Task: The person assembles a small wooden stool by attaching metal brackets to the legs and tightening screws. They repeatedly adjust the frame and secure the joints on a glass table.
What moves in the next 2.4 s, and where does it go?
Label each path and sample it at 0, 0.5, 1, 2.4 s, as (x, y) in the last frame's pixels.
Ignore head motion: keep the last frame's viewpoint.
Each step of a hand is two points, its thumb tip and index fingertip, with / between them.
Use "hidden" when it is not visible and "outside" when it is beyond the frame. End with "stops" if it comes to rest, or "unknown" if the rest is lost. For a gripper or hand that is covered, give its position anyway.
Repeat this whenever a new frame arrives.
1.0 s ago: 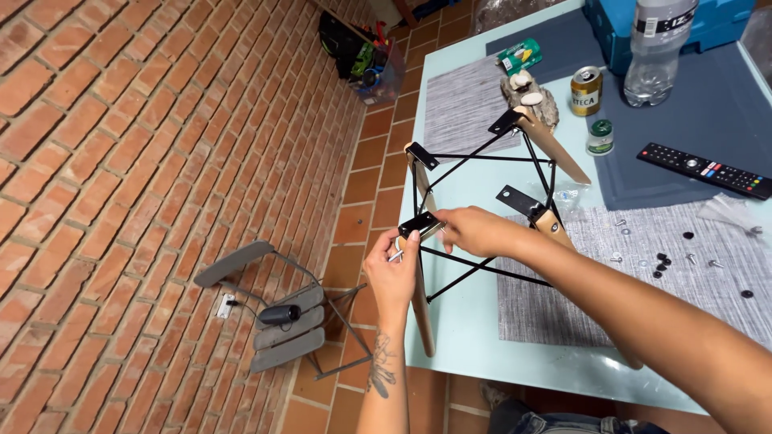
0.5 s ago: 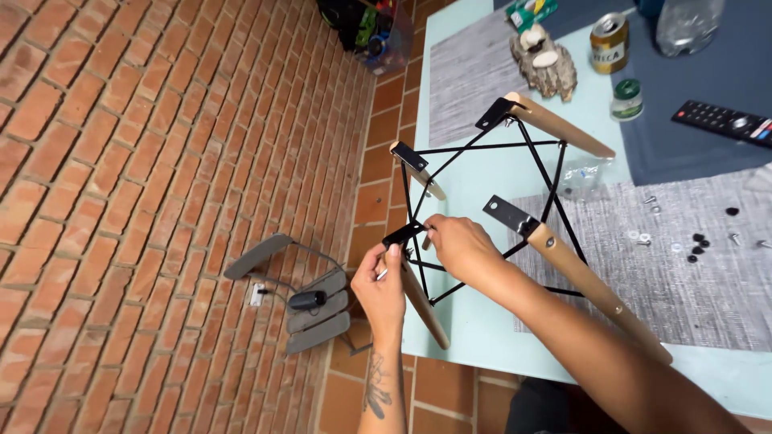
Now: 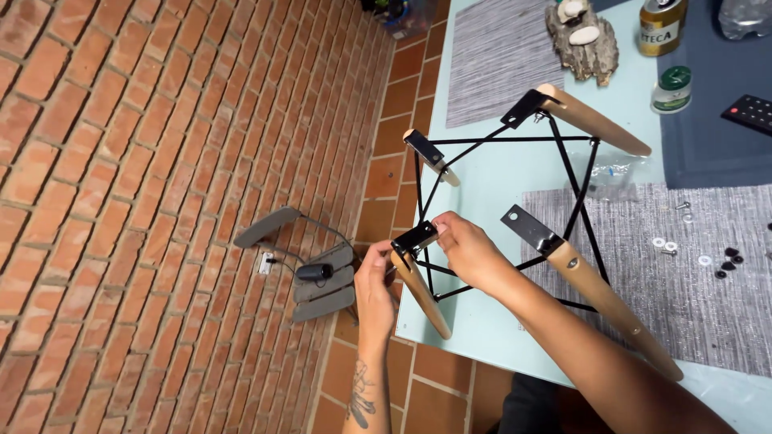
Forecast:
stool frame with wooden legs and black metal braces: (509, 217) (512, 219) (507, 215) (488, 231)
left hand: (379, 259)/(404, 245) (408, 261)/(407, 240) (437, 271)/(405, 226) (420, 269)/(397, 228)
right hand: (445, 226)/(434, 235) (447, 226)/(431, 229) (445, 234)/(434, 240) (447, 276)/(437, 247)

